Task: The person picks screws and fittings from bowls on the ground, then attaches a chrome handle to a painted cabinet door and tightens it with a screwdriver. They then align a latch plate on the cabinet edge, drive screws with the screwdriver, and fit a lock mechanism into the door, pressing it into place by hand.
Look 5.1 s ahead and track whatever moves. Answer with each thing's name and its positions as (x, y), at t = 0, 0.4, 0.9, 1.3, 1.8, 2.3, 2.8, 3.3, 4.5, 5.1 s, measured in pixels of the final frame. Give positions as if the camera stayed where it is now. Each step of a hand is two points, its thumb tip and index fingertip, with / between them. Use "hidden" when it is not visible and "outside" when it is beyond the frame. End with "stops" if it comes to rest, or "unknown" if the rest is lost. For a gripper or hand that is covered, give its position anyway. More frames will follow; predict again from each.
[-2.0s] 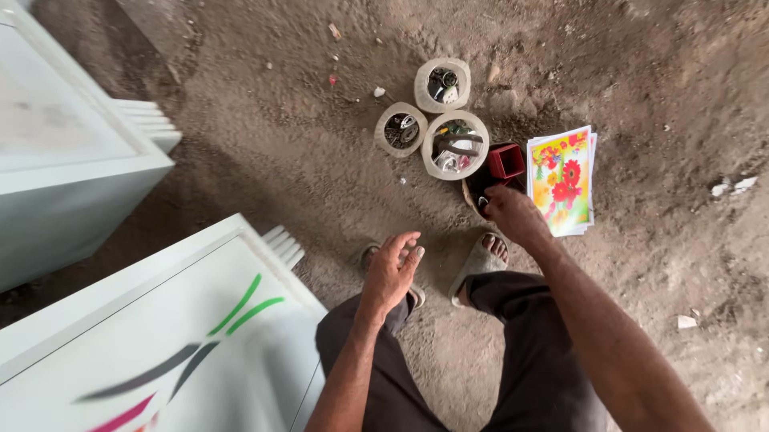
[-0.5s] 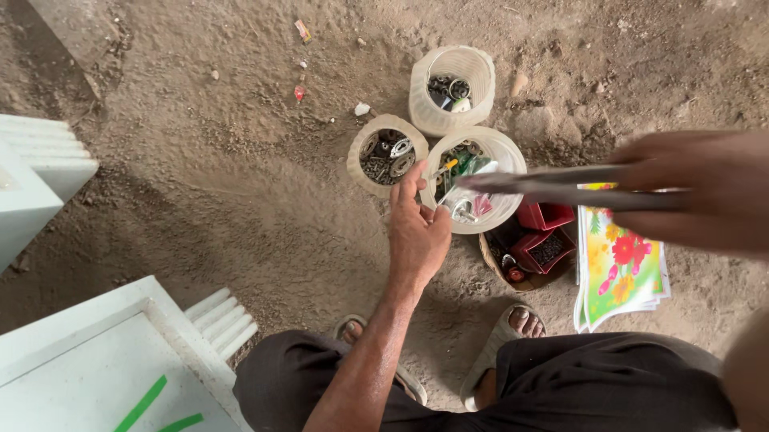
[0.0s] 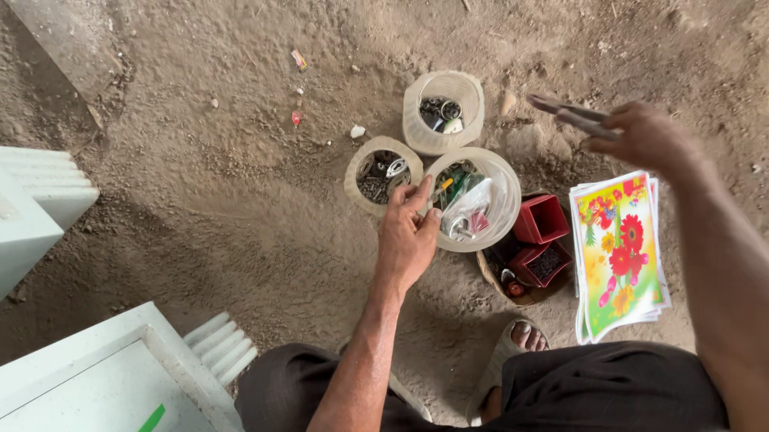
metal pliers: (579, 119) (523, 140) stops
large translucent jar of washers: (471, 199) (465, 213) (464, 201) (456, 187) (446, 200) stops
chrome door handle: (466, 209) (466, 209) (466, 209) (446, 203) (486, 167) (389, 234) (369, 235) (361, 216) (433, 260) (501, 180)
clear plastic wrapper: (472, 202) (472, 202) (472, 202) (456, 201) (476, 196) (404, 258) (399, 251) (371, 265) (457, 300) (404, 304)
left hand: (437, 210)/(429, 175) (442, 233)/(433, 198) (443, 235)/(443, 200) (426, 208)/(423, 181) (451, 233)/(425, 156) (410, 217)/(441, 207) (391, 204)/(427, 209) (379, 217)/(374, 166) (477, 269)/(469, 253) (453, 293)/(429, 232)
right hand: (589, 153)/(595, 137) (531, 200)/(510, 194) (466, 247)/(441, 223) (466, 206)/(443, 198) (543, 151)/(529, 136) (486, 148)/(464, 160) (454, 219)/(418, 180) (440, 196)/(431, 184) (479, 209)/(461, 201) (559, 128)/(554, 138)

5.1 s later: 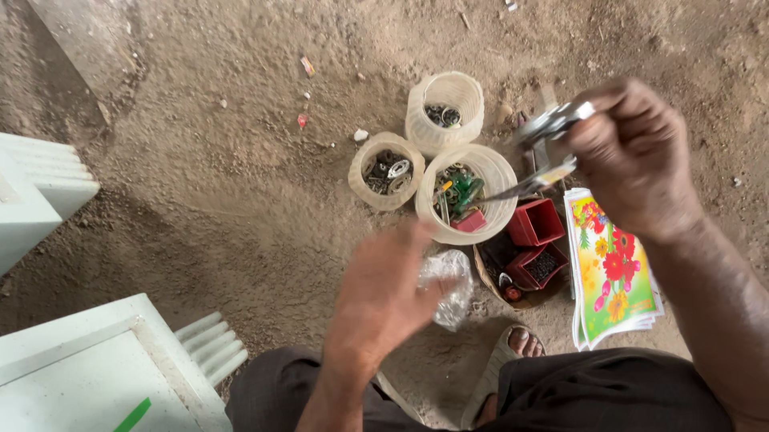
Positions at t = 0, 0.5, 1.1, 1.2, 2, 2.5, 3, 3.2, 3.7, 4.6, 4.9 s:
large translucent jar of washers: (466, 194) (466, 194) (466, 194) (466, 194) (466, 194) (470, 220) (480, 223) (483, 229) (495, 229) (461, 205) (461, 205)
chrome door handle: (547, 144) (375, 178) (372, 182) (374, 184) (356, 187) (411, 181) (450, 203) (453, 209) (455, 215) (374, 180) (320, 206)
yellow-shaft screwdriver with green grip: (447, 186) (447, 186) (434, 225) (431, 233) (410, 297) (366, 277) stops
green-handled steel screwdriver: hidden (459, 189) (439, 227) (436, 233) (411, 281) hidden hidden hidden hidden hidden (394, 279)
steel open-ended wrench: hidden hidden hidden hidden hidden hidden hidden hidden hidden (428, 210) (370, 219)
left hand: (465, 289)/(441, 229) (397, 212)/(403, 203) (395, 209)/(403, 204) (397, 210)/(403, 204) (403, 214)/(396, 191) (445, 214)/(433, 212) (459, 236)/(462, 231) (458, 245)/(461, 240) (459, 248)/(464, 242) (403, 189)/(425, 190) (330, 193)/(356, 192)
right hand: (581, 118)/(575, 129) (472, 186)/(464, 165) (461, 193)/(441, 185) (451, 179)/(439, 171) (421, 287)/(431, 284) (514, 282)/(474, 264) (477, 241)/(468, 235) (470, 262)/(474, 251) (441, 232)/(443, 216) (481, 213)/(465, 196) (492, 195)/(473, 155)

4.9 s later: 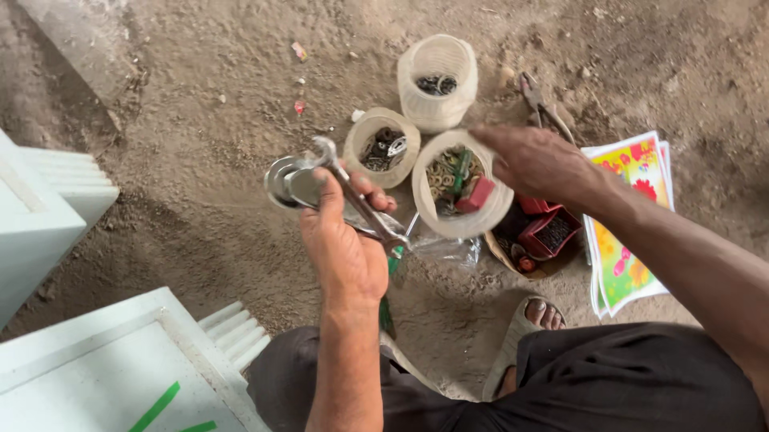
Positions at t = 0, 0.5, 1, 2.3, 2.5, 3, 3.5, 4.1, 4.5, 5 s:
chrome door handle: (306, 186) (282, 198) (333, 184) (309, 172) (296, 175) (342, 174) (389, 175) (381, 193) (282, 232) (114, 299)
steel open-ended wrench: (358, 196) (335, 206) (374, 210) (361, 186) (350, 185) (397, 194) (426, 187) (411, 238) (297, 305) outside
small red plastic box: (475, 194) (475, 194) hidden (496, 290) (470, 299) (432, 349) stops
short green-handled tool: (460, 172) (460, 172) hidden (463, 257) (444, 260) (433, 253) stops
left hand: (315, 172)/(342, 169) (302, 182)/(319, 176) (371, 197)/(381, 188) (349, 175)/(364, 165) (335, 174)/(350, 159) (379, 183)/(388, 167) (416, 185)/(434, 170) (415, 231)/(406, 173) (298, 305)/(278, 272) outside
right hand: (489, 163)/(467, 123) (475, 154)/(466, 146) (466, 202)/(453, 191) (498, 293)/(486, 281) (471, 307)/(449, 292) (421, 204)/(410, 184) (432, 192)/(425, 188) (420, 216)/(414, 206) (310, 204)/(304, 195) (163, 327)/(142, 309)

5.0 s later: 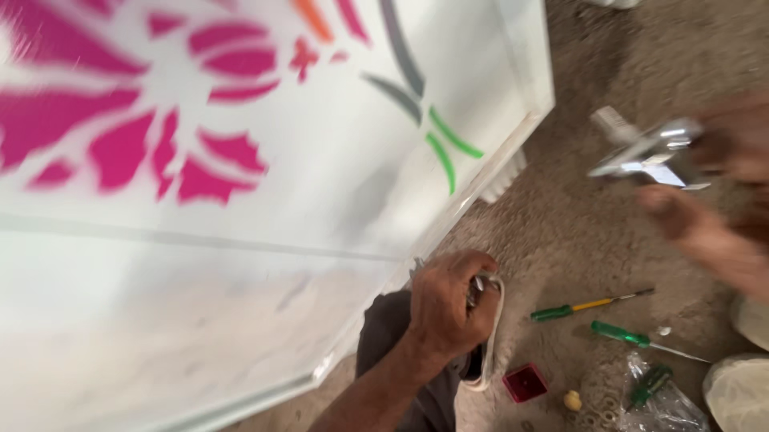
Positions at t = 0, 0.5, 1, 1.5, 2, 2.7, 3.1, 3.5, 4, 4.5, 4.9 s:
chrome door handle: (655, 156) (500, 155) hidden hidden hidden outside hidden hidden outside hidden hidden
steel open-ended wrench: (478, 288) (502, 348) outside outside outside outside outside outside hidden hidden hidden
left hand: (489, 285)/(489, 272) (522, 354)/(517, 355) outside outside outside outside outside outside unknown
right hand: (623, 203)/(641, 181) (483, 249)/(522, 172) unknown

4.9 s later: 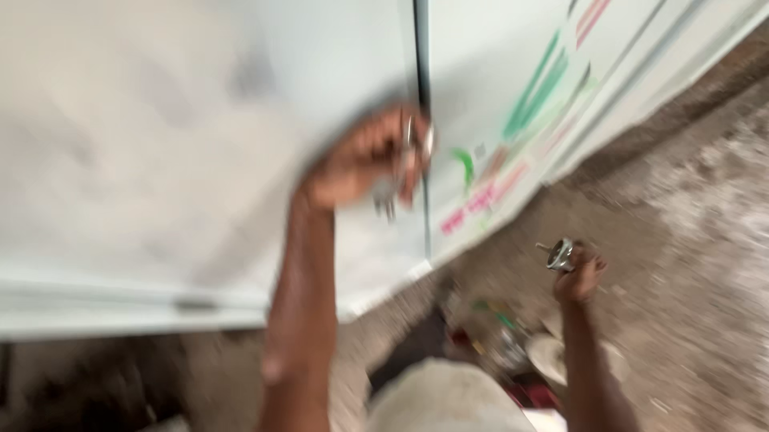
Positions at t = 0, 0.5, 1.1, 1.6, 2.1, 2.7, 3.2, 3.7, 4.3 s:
chrome door handle: (562, 254) (495, 188) (485, 161) (478, 149) (475, 144) (519, 206) (480, 150) (470, 143) (521, 182)
steel open-ended wrench: (402, 168) (387, 170) (353, 198) (334, 180) (336, 169) (350, 169) (343, 172) (342, 182) (345, 178)
flower-painted cabinet door: (511, 96) (511, 96) (511, 96) (511, 96) (511, 96) (511, 96) (511, 96) (511, 96) (576, 74)
left hand: (416, 156)/(429, 138) (423, 174)/(404, 152) (391, 167)/(377, 144) (383, 154)/(379, 112) (383, 151)/(376, 102) (368, 148)/(390, 76) (385, 155)/(394, 91) (391, 162)/(395, 106) (385, 156)/(395, 96)
right hand: (587, 231)/(574, 248) (498, 203)/(500, 202) (488, 177)/(495, 171) (467, 166)/(479, 163) (470, 144)/(470, 160) (518, 219)/(513, 212) (477, 155)/(478, 156) (470, 154)/(485, 167) (542, 164)/(557, 176)

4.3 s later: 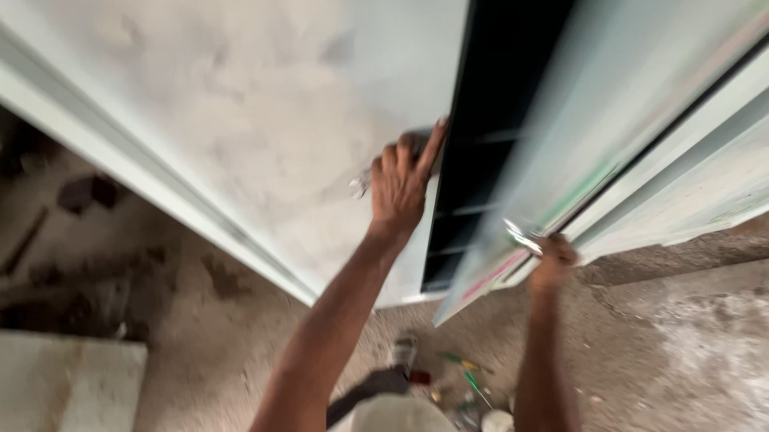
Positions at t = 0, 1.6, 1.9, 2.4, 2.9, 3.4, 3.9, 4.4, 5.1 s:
yellow-shaft screwdriver with green grip: (465, 362) (465, 362) (465, 362) (465, 362) (465, 362) (440, 380) (434, 401) (516, 382) (623, 347)
steel open-ended wrench: (379, 172) (504, 107) stops
flower-painted cabinet door: (589, 156) hidden (715, 321) (480, 173) stops
left hand: (416, 167)/(439, 120) (549, 140)/(555, 108) (600, 346)/(645, 327) (414, 335)/(416, 334) (452, 357)/(454, 356) (425, 344)/(427, 341) (410, 353)/(408, 350) (546, 359)/(552, 361) (680, 317)/(698, 314)

